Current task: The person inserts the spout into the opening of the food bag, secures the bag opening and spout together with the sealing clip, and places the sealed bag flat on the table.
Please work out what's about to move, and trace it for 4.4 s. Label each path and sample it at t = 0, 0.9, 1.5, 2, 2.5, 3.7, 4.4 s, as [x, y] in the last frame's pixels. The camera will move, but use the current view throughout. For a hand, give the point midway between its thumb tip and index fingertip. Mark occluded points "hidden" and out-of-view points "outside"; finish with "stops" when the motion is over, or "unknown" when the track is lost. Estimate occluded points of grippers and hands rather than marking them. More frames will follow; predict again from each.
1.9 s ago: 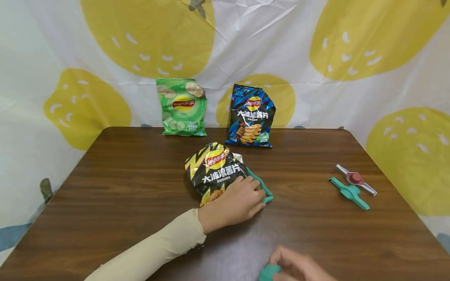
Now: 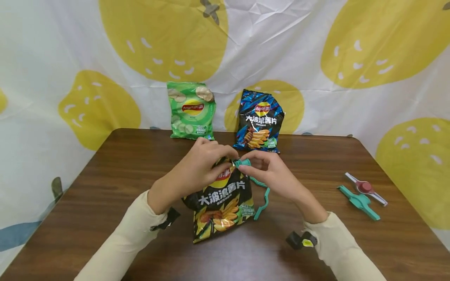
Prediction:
black and yellow chip bag: [221, 200] [230, 182] [229, 194] [225, 199] stops
teal spout: [243, 164] [253, 156] [249, 160] [254, 165] [243, 165] stops
teal sealing clip: [265, 197] [265, 197] [265, 197] [265, 197] [272, 198] [235, 173] [235, 173]
left hand: [238, 161] [233, 147] [246, 160] [248, 166] [245, 164] [246, 162] [242, 163]
right hand: [242, 164] [247, 153] [245, 153] [249, 160] [273, 195] [245, 172] [240, 163]

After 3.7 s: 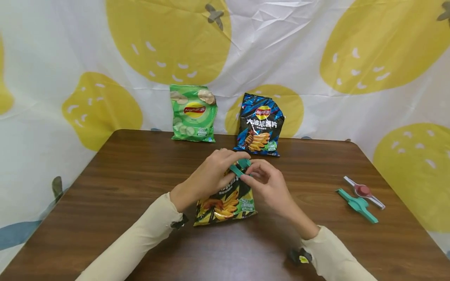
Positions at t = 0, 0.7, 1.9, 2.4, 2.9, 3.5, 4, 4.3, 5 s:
black and yellow chip bag: [224, 198] [225, 199] [228, 197] [231, 200] [228, 204] [228, 206] [227, 207] [228, 207] [240, 208]
teal spout: [244, 163] [247, 166] [259, 165] [264, 172] [262, 173] [257, 173] [258, 174] [257, 173] [277, 176]
teal sealing clip: [239, 173] [239, 172] [246, 163] [249, 166] [247, 165] [246, 167] [246, 171] [246, 171] [268, 178]
left hand: [248, 164] [243, 165] [241, 158] [244, 160] [245, 165] [243, 166] [225, 159] [217, 190] [229, 193]
right hand: [246, 173] [242, 165] [252, 159] [248, 162] [245, 165] [244, 168] [243, 169] [245, 169] [260, 220]

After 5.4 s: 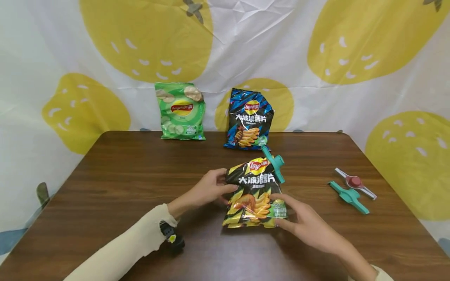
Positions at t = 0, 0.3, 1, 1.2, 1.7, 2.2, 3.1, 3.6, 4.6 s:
black and yellow chip bag: [253, 193] [276, 176] [289, 158] [287, 158] [294, 160] stops
blue chip bag: [249, 119] [249, 119] [249, 119] [249, 119] [248, 119] [247, 120] [236, 123] [237, 138] [234, 175]
teal spout: [278, 162] [297, 147] [307, 135] [304, 135] [316, 146] stops
teal sealing clip: [273, 165] [293, 150] [303, 137] [300, 136] [313, 146] stops
left hand: [240, 180] [260, 165] [268, 150] [256, 149] [230, 135] [234, 135] [229, 137] [227, 152] [219, 190]
right hand: [270, 202] [290, 183] [303, 161] [297, 156] [257, 142] [259, 137] [255, 138] [259, 156] [274, 188]

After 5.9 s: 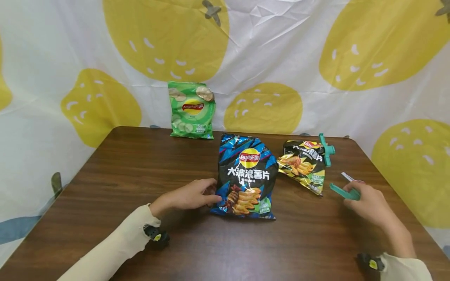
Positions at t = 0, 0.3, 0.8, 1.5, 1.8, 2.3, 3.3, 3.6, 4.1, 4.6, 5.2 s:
teal spout: [354, 194] [334, 188] [286, 191] [260, 182] [259, 181] [262, 178] [256, 187] [262, 173] [267, 169] [279, 158] [283, 145]
teal sealing clip: [345, 194] [324, 187] [278, 194] [252, 185] [251, 184] [253, 184] [248, 196] [252, 197] [247, 229] [246, 237] [246, 237]
left hand: [224, 192] [221, 179] [247, 182] [248, 182] [247, 182] [250, 179] [243, 187] [243, 192] [238, 217] [239, 201] [254, 141]
right hand: [339, 193] [317, 186] [275, 193] [249, 184] [249, 184] [255, 176] [251, 180] [261, 166] [266, 161] [280, 151] [283, 141]

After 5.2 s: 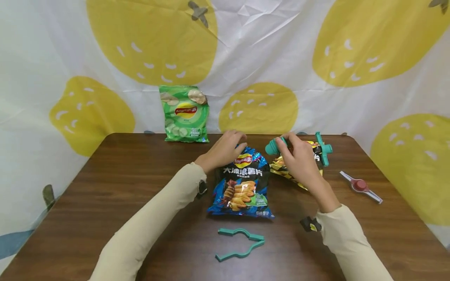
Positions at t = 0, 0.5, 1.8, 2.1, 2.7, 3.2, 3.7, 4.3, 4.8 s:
blue chip bag: [241, 181] [240, 182] [226, 178] [228, 180] [229, 183] [228, 182] [229, 183] [234, 187] [232, 188]
teal spout: [276, 146] [275, 149] [257, 153] [257, 153] [257, 157] [257, 152] [259, 152] [259, 153] [255, 156]
left hand: [249, 143] [246, 145] [243, 146] [245, 147] [241, 144] [238, 142] [244, 146] [257, 154] [254, 155]
right hand: [277, 142] [276, 144] [254, 153] [254, 152] [252, 155] [251, 150] stops

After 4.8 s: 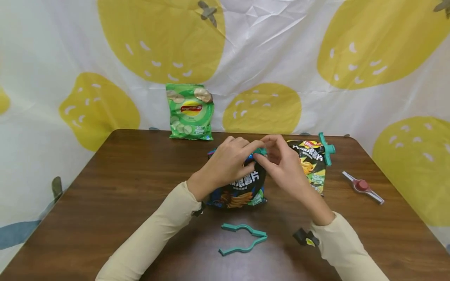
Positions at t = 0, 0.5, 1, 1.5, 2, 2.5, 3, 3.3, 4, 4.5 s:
blue chip bag: [239, 183] [228, 186] [227, 185] [226, 185] [225, 185] [229, 187] [231, 192] stops
teal spout: [260, 153] [247, 156] [245, 154] [244, 154] [244, 153] [248, 156] [253, 162] [255, 164] [259, 166] [260, 170]
teal sealing clip: [244, 238] [242, 238] [243, 231] [244, 224] [262, 206] [268, 168] [254, 171] [251, 170] [252, 165] [252, 169]
left hand: [259, 153] [246, 156] [244, 155] [244, 154] [243, 154] [248, 158] [252, 162] [253, 163] [251, 153] [250, 162]
right hand: [260, 148] [245, 226] [252, 236] [255, 228] [269, 212] [273, 181] [258, 175] [255, 164] [255, 163] [252, 167]

